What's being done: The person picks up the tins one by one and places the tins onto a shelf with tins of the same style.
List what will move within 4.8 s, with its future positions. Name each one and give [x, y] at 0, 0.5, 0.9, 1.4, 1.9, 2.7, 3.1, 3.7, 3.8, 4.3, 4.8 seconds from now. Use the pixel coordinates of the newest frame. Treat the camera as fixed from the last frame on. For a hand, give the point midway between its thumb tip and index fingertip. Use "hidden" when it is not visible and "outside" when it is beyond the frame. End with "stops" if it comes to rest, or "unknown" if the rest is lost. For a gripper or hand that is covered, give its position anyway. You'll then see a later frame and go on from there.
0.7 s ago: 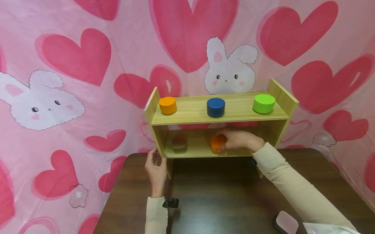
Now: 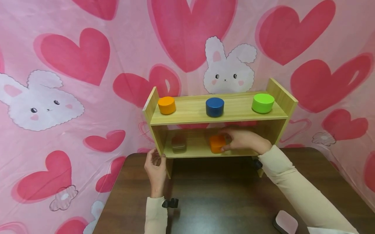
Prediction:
right hand: [219, 143] [237, 149] [241, 157] [248, 164] [252, 169] [267, 176] [275, 185] [280, 194] [280, 195] [279, 204] [280, 210]

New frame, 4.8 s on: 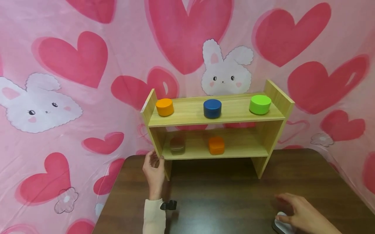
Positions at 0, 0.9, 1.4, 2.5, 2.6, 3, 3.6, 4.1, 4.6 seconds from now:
black square tin with shiny lid: [283, 225] [283, 225] [283, 225] [284, 223] [284, 223] [284, 223] [284, 221] [282, 216] [279, 213]
right hand: [278, 211] [280, 216] [280, 219] [283, 224] [284, 224] [284, 225] [284, 223] [281, 217] [279, 214]

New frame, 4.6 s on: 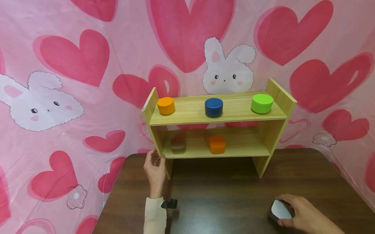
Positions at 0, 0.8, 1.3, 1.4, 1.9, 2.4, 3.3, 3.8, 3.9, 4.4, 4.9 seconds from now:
black square tin with shiny lid: [281, 212] [278, 204] [275, 198] [275, 197] [270, 188] [265, 177] [256, 164] [254, 155] [253, 153] [252, 149] [251, 145]
right hand: [280, 213] [276, 208] [273, 200] [272, 199] [266, 190] [262, 178] [253, 166] [251, 157] [251, 156] [249, 150] [249, 147]

